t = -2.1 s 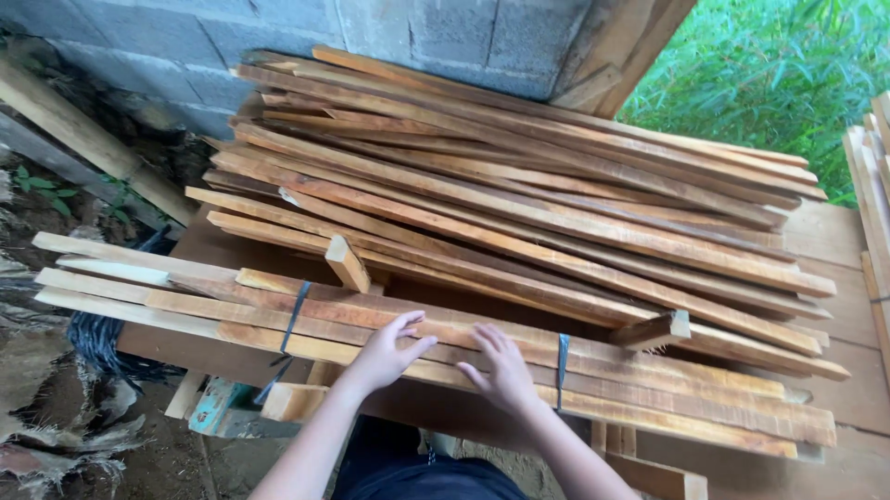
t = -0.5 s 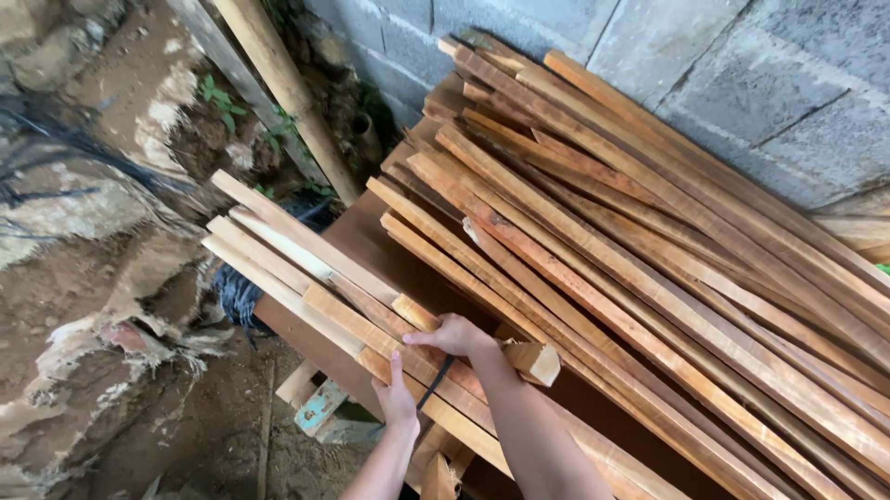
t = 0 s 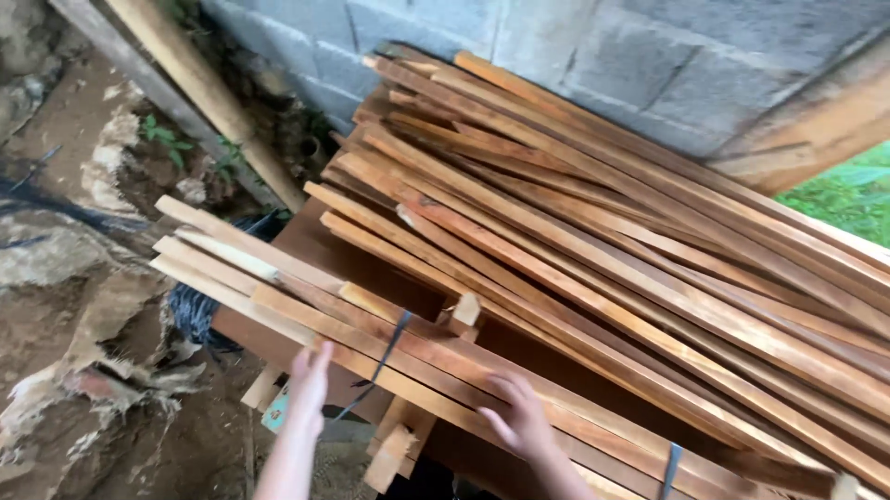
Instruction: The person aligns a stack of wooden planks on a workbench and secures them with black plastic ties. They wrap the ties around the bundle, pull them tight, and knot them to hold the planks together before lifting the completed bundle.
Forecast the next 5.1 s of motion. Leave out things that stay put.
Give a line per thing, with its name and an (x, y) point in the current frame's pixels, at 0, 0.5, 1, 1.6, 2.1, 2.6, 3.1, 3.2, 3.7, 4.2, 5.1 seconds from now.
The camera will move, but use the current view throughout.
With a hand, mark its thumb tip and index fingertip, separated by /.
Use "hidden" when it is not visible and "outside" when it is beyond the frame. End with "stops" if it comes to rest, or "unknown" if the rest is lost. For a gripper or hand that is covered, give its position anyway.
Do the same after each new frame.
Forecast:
bundle of wooden planks tied with black straps: (494, 406) (516, 409) (524, 406) (528, 412) (532, 414) (535, 438) (513, 455) (514, 458) (510, 453) (512, 448) (513, 440)
left hand: (329, 341)/(312, 347) (564, 408)/(558, 375) (556, 385)/(546, 371) (571, 378)/(536, 386) (579, 384)/(539, 385) (567, 436)/(540, 404) (541, 494)/(511, 434) (541, 498)/(513, 438) (559, 464)/(520, 438) (501, 467)/(520, 434) (501, 461)/(517, 427)
right hand: (481, 409)/(486, 380) (625, 447)/(638, 432) (617, 420)/(630, 415) (606, 408)/(616, 425) (605, 417)/(623, 425) (604, 478)/(639, 463) outside/(626, 497) outside/(624, 496) outside/(615, 494) outside/(615, 495) outside/(613, 489)

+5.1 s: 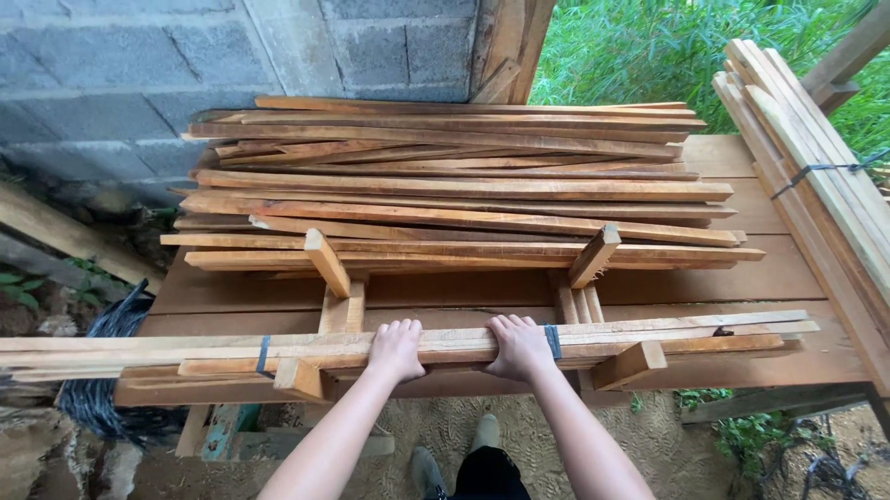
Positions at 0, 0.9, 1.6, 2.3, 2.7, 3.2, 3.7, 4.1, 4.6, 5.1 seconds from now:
bundle of wooden planks tied with black straps: (417, 349) (410, 352) (420, 346) (403, 346) (416, 344) (394, 355) (376, 373) (362, 371) (393, 361) (400, 360)
left hand: (412, 367)/(413, 336) (577, 309)/(549, 334) (591, 321)/(560, 342) (578, 315)/(570, 318) (422, 310)/(423, 307) (192, 345)/(160, 356) (210, 379)/(226, 385) (212, 376)/(232, 369) (258, 417)/(263, 429) (385, 331)/(413, 366)
right hand: (489, 370)/(489, 329) (589, 345)/(563, 349) (597, 330)/(558, 334) (543, 369)/(522, 387) (447, 330)/(456, 314) (332, 343)/(349, 327) (260, 355)/(280, 368) (261, 348)/(270, 363) (337, 337)/(350, 342) (413, 343)/(437, 354)

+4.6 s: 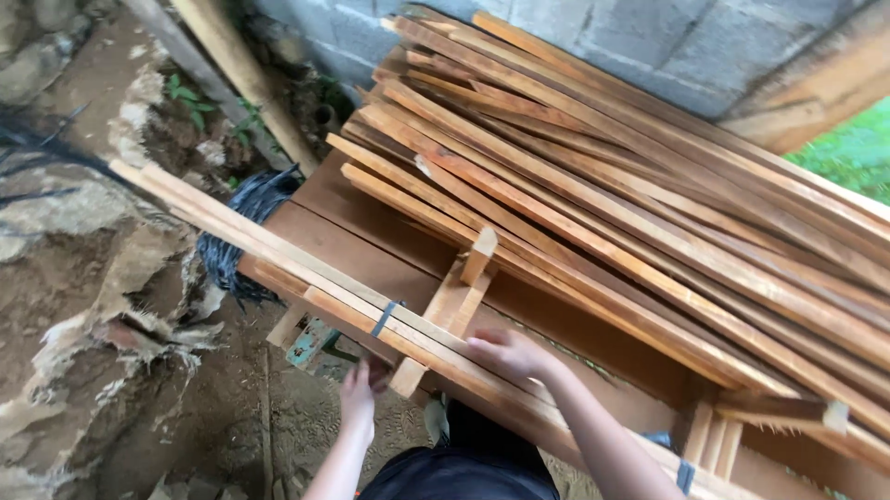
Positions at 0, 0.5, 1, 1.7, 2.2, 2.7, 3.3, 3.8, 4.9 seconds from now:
bundle of wooden planks tied with black straps: (508, 389) (518, 397) (515, 396) (526, 400) (512, 397) (528, 357) (535, 348) (530, 356) (547, 361)
left hand: (360, 363)/(356, 367) (523, 366)/(520, 398) (530, 366)/(512, 384) (534, 389)/(535, 389) (538, 404)/(529, 403) (526, 361)/(527, 377) (506, 338)/(499, 345) (492, 334)/(487, 343) (683, 433)/(677, 403)
right hand: (471, 343)/(475, 344) (549, 400)/(558, 413) (540, 394)/(553, 410) (562, 369)/(554, 393) (542, 377)/(538, 395) (564, 337)/(576, 351) (607, 343)/(604, 343) (704, 467)/(659, 437) (751, 485)/(693, 463)

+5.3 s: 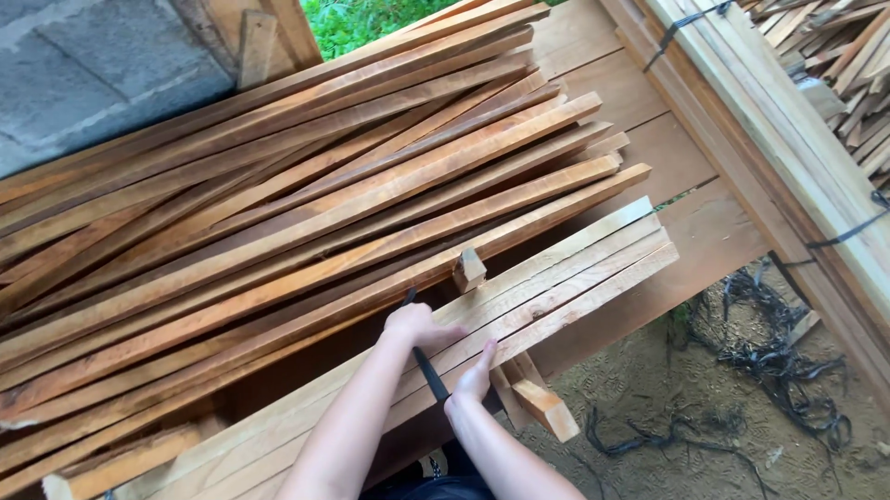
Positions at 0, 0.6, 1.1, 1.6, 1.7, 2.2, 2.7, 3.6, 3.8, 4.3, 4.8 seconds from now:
bundle of wooden planks tied with black straps: (299, 431) (303, 427) (276, 436) (253, 438) (253, 442) (268, 445) (267, 444) (267, 441) (270, 445) (283, 469) outside
left hand: (469, 333)/(427, 331) (467, 326)/(441, 312) (339, 464)/(338, 456) (204, 476)/(258, 455) (206, 477)/(258, 458) (223, 477)/(270, 467) (219, 479)/(267, 466) (213, 488)/(264, 472) (209, 494)/(256, 470) outside/(255, 492) outside
right hand: (493, 326)/(478, 354) (495, 323)/(482, 342) (401, 407)/(396, 430) (258, 425)/(306, 377) (254, 430)/(310, 386) (267, 426)/(307, 376) (322, 403)/(348, 350) (319, 404)/(344, 351) (320, 405)/(343, 352) (352, 419)/(382, 356) (457, 491)/(458, 381)

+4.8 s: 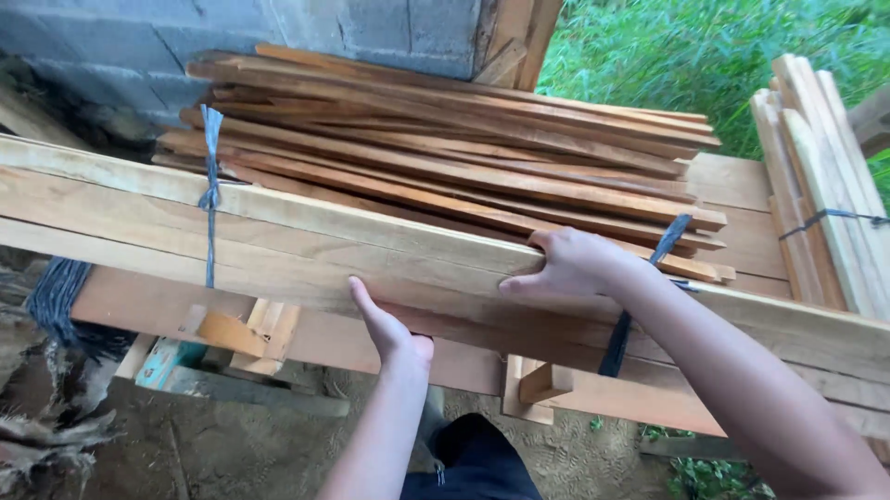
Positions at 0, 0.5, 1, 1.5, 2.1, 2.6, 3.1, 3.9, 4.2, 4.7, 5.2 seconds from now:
bundle of wooden planks tied with black straps: (410, 289) (617, 370) outside outside (853, 356) (855, 344) (852, 348) (843, 341) (818, 325) (842, 322) outside
left hand: (343, 265)/(369, 278) (560, 341)/(551, 349) (879, 404)/(822, 400) (889, 369)/(834, 381) (805, 311)/(767, 326) (828, 326)/(791, 336) (793, 368)/(757, 378) (775, 390)/(778, 414) (754, 384)/(758, 408) (773, 387)/(771, 406) (824, 460)/(810, 462)
right hand: (504, 291)/(533, 257) (731, 416)/(747, 377) outside outside outside/(867, 452) (873, 404)/(850, 431) (886, 428)/(867, 430) outside/(859, 436) (873, 420)/(825, 432) outside/(867, 429) outside

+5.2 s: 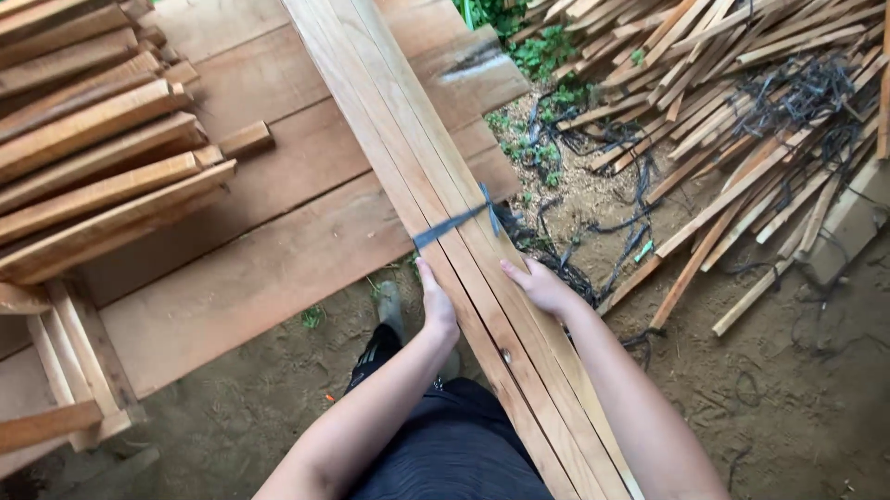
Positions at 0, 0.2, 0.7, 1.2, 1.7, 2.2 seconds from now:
bundle of wooden planks tied with black straps: (382, 104) (392, 94) (401, 83) (408, 87) (407, 93) (414, 110)
left hand: (418, 260)/(439, 256) (443, 270)/(446, 261) (448, 262)/(441, 255) (454, 254)/(447, 248) (466, 245)/(444, 243) (401, 259)/(370, 223)
right hand: (500, 266)/(505, 261) (516, 283)/(517, 269) (526, 263)/(523, 255) (518, 255)/(515, 250) (520, 249)/(525, 248) (461, 247)/(488, 206)

